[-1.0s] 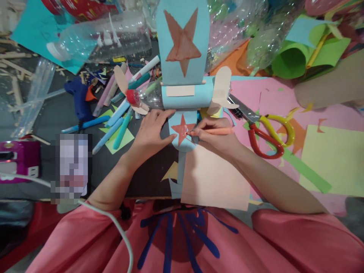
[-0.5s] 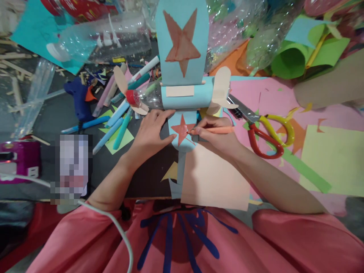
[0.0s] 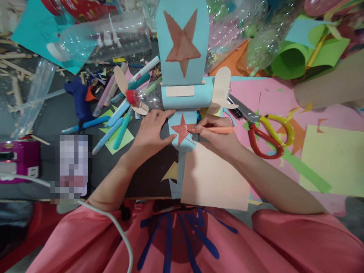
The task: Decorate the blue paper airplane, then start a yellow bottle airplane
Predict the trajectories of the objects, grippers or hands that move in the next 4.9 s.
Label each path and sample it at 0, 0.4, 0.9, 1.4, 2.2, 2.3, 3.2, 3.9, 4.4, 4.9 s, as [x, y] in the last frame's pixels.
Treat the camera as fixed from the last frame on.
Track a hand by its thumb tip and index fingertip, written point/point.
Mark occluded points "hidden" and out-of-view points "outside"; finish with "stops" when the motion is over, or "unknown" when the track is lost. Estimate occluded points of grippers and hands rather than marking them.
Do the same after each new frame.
right hand: [193, 129]/[198, 135] [193, 129]/[199, 134] [192, 130]/[196, 128] [182, 128]/[197, 137] [185, 127]/[197, 137] [187, 127]/[199, 137] [188, 133]/[200, 140] [188, 129]/[202, 138] [191, 126]/[201, 135] [189, 133]/[203, 140]

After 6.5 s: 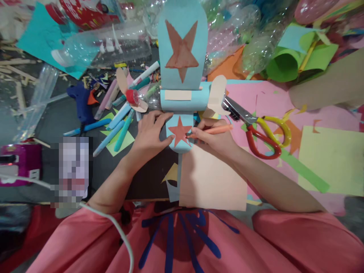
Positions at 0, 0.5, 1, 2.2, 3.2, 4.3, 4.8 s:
blue paper and bottle airplane with red stars: [180, 99] [180, 99] [180, 100] [180, 99] [229, 19] hidden [183, 99]
orange marker: [211, 131] [210, 132] [212, 131] [213, 132] [255, 90] [241, 173] [230, 178]
paper stack with peach top sheet: [213, 177] [213, 177] [213, 177] [213, 177] [213, 177] [221, 183] [211, 163]
left hand: [170, 135]/[171, 115] [169, 135]/[171, 115] [169, 135]/[171, 115] [169, 135]/[171, 116] [163, 135]/[176, 126] unknown
right hand: [189, 130]/[199, 139] [192, 134]/[204, 141] [192, 134]/[204, 140] [192, 135]/[201, 142] [218, 87]/[225, 85] [214, 162]/[200, 161] [212, 179]/[212, 156]

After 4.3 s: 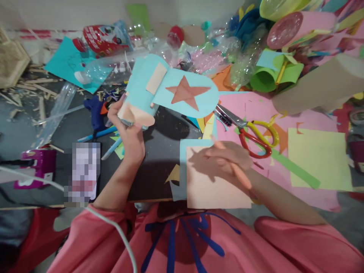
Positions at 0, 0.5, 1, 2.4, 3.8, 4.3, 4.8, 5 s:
blue paper and bottle airplane with red stars: hidden [183, 108] hidden [184, 120] stops
orange marker: [234, 167] [228, 176] [261, 122] [211, 123] stops
paper stack with peach top sheet: [218, 177] [210, 164] [209, 157] stops
right hand: [211, 159]/[200, 159] [212, 179]/[210, 157] [248, 117]/[224, 106] [186, 121]/[194, 129] stops

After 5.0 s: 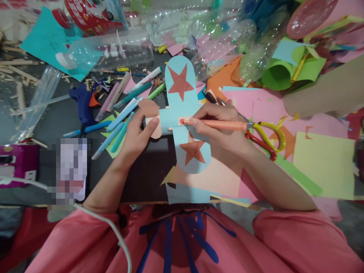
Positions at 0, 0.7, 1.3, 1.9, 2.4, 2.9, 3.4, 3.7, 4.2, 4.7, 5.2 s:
orange marker: [216, 124] [226, 117] [222, 119] [217, 123] [217, 125] [220, 122] [218, 123] [217, 123] [219, 122] [218, 123] [224, 119]
right hand: [187, 121]/[198, 132] [191, 111]/[197, 120] [188, 120]/[197, 122] [186, 122]/[196, 127] [186, 124]/[198, 132] [192, 121]/[202, 129] [188, 120]/[196, 129] [189, 122]/[198, 130] [189, 120]/[199, 129] [186, 122]/[198, 129] [191, 116]/[202, 123]

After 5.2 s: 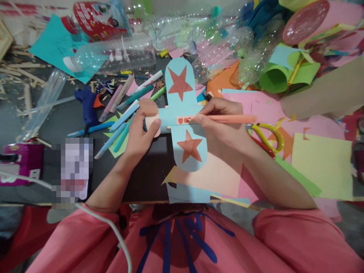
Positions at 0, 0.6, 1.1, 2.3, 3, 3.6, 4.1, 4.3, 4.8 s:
orange marker: [223, 119] [220, 120] [218, 121] [221, 118] [219, 120] [221, 119] [221, 119] [222, 118] [234, 110]
right hand: [192, 117]/[202, 123] [192, 117]/[200, 125] [191, 120]/[196, 125] [193, 117]/[201, 124] [192, 119]/[198, 126] [193, 118]/[199, 124] [192, 118]/[200, 125] [193, 118]/[200, 123] [199, 108]/[210, 115]

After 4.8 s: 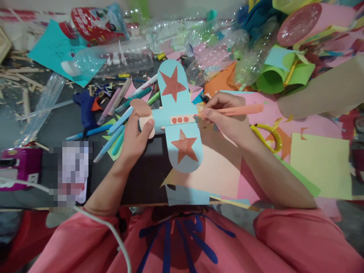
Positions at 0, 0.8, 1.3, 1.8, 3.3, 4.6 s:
blue paper and bottle airplane with red stars: [179, 116] [178, 116] [178, 116] [179, 116] [197, 118] [199, 119]
orange marker: [230, 111] [223, 117] [226, 115] [224, 116] [236, 116] [197, 132]
left hand: [151, 120]/[150, 115] [151, 120]/[150, 114] [151, 121]/[150, 113] [151, 121]/[150, 113] [174, 137]/[168, 118] [174, 140]/[171, 118]
right hand: [196, 111]/[207, 117] [194, 119]/[202, 124] [198, 119]/[207, 122] [196, 116]/[205, 121] [196, 124]/[202, 123] [174, 133]/[180, 139]

